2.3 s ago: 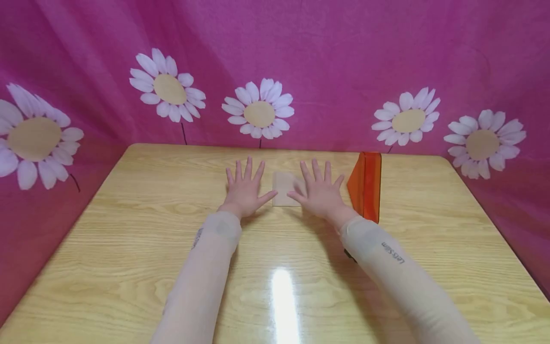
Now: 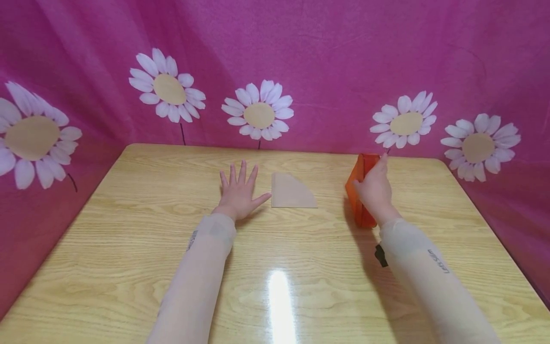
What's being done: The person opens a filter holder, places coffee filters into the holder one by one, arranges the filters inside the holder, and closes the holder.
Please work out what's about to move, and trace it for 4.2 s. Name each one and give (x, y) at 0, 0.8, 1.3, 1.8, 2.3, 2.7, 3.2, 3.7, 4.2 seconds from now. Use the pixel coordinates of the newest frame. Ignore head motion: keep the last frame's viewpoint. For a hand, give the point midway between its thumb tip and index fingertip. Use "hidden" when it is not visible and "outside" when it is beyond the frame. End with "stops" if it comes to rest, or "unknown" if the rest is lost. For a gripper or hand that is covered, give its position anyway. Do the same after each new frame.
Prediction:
orange plastic filter holder with lid: (359, 191) (359, 194) (355, 199) (345, 205) (330, 207) (324, 207) (323, 207) (312, 210) (304, 209)
stack of brown paper coffee filters: (290, 192) (290, 192) (290, 192) (290, 192) (288, 190) (283, 181) (278, 179) (272, 179) (271, 177)
right hand: (371, 167) (360, 175) (352, 184) (342, 193) (328, 196) (326, 197) (327, 198) (315, 201) (305, 200)

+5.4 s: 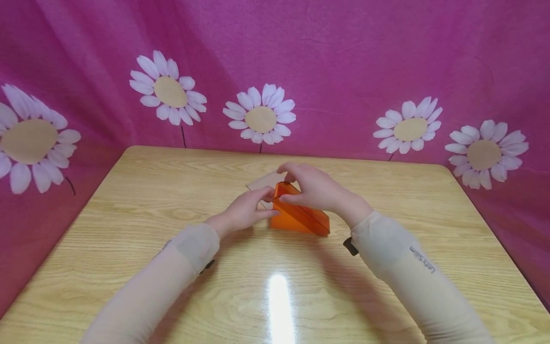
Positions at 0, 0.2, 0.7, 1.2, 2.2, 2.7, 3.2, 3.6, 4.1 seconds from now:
orange plastic filter holder with lid: (297, 215) (295, 215) (292, 214) (290, 215) (286, 217) (279, 216) (273, 215) (269, 214) (265, 214)
right hand: (282, 185) (281, 187) (282, 188) (289, 186) (312, 185) (320, 185) (324, 186) (326, 188) (329, 192)

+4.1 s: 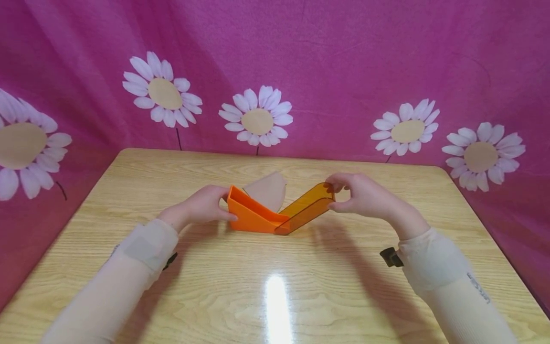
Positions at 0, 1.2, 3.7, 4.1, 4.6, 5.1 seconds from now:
stack of brown paper coffee filters: (268, 191) (268, 191) hidden (311, 184) (311, 184) (316, 183)

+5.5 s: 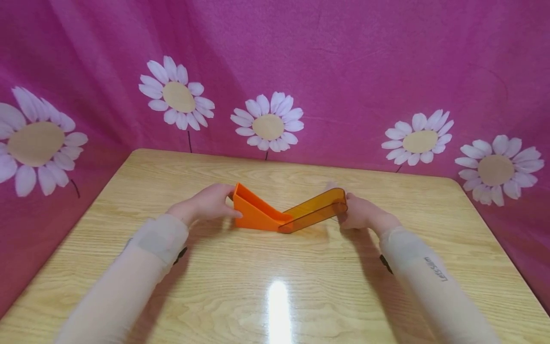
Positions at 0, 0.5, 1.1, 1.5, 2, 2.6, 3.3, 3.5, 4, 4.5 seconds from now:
stack of brown paper coffee filters: (333, 203) (338, 217) (341, 222) (344, 226) stops
brown paper coffee filter: hidden hidden hidden hidden (345, 218) (346, 217) (356, 211) (359, 207) (369, 192) (373, 177)
right hand: (343, 214) (349, 219) (346, 218) (351, 207) (358, 212) (359, 206) (365, 203) (368, 200) (379, 188) (388, 173)

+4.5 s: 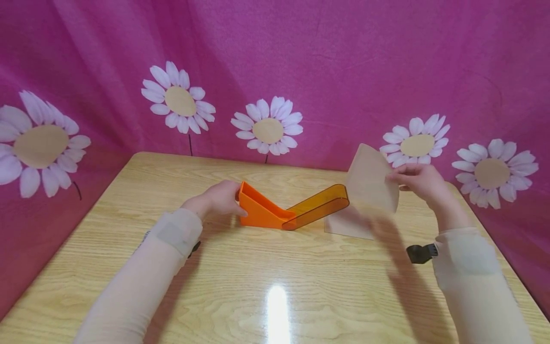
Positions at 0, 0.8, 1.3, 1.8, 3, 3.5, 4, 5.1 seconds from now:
brown paper coffee filter: (371, 180) (367, 157) (343, 152) (311, 155) (285, 175) (277, 183) (273, 190) (268, 199)
right hand: (386, 176) (386, 158) (362, 154) (333, 156) (306, 172) (296, 180) (290, 186) (283, 196)

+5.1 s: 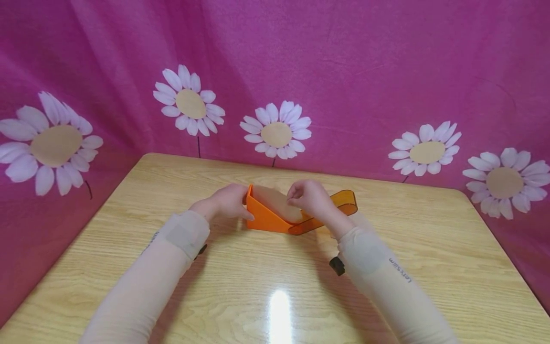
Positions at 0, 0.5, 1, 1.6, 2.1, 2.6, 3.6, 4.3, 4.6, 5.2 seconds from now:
brown paper coffee filter: hidden hidden hidden hidden hidden hidden (351, 226) (355, 222) (360, 218) (371, 205)
right hand: (290, 200) (288, 203) (288, 205) (291, 196) (341, 165) (364, 193) (361, 217) (367, 210) (369, 206) (379, 195)

